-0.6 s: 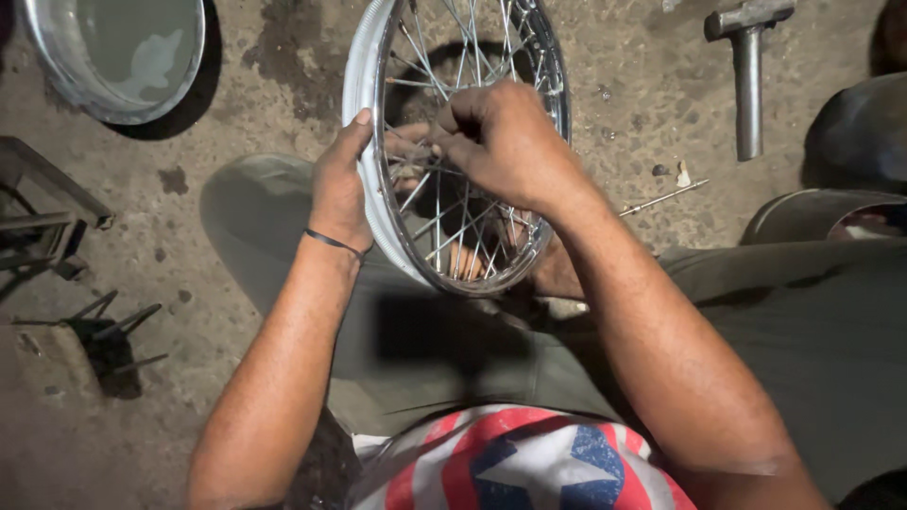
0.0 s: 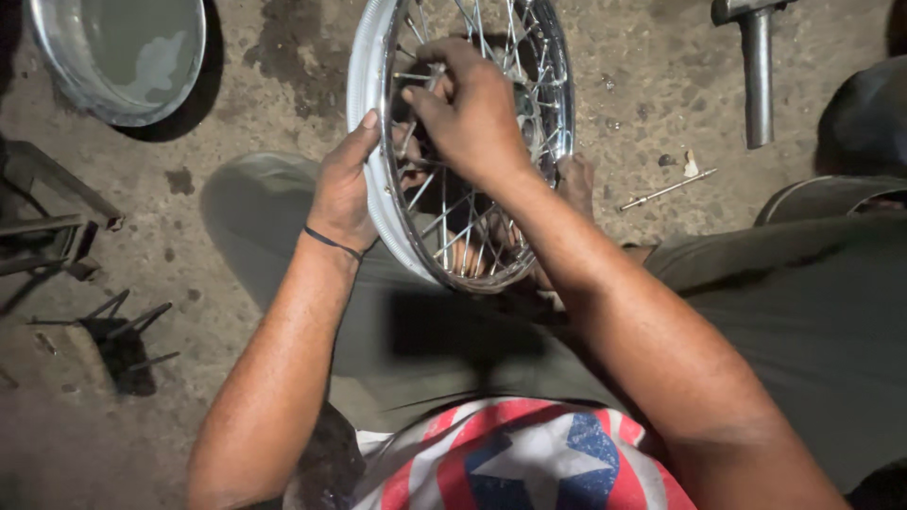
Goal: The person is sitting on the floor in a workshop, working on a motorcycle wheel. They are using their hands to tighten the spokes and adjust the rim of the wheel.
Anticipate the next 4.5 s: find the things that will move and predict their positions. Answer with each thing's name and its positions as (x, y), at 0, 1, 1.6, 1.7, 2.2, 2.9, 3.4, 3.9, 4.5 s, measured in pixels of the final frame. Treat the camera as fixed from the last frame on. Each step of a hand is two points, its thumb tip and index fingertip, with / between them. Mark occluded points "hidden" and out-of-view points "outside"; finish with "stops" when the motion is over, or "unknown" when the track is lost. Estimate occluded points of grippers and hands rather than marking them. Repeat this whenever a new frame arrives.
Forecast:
chrome spoked motorcycle wheel: (463, 112) (460, 114) (466, 110) (465, 112) (464, 114) (464, 137) (459, 131) (459, 132) (459, 124)
left hand: (366, 120)/(402, 118) (361, 149)/(397, 154) (373, 186)/(386, 159) (372, 189)/(387, 161) (377, 183)/(392, 156) (381, 182)/(389, 163) (371, 180)/(381, 165) (369, 175)/(377, 157) (353, 185)/(370, 161)
right hand: (411, 99)/(423, 64) (435, 170)/(428, 147) (418, 147)/(413, 119) (418, 140)/(421, 122) (406, 154)/(402, 110) (345, 225)/(346, 210) (427, 209)/(433, 196) (452, 183)/(443, 183) (417, 198)/(404, 181)

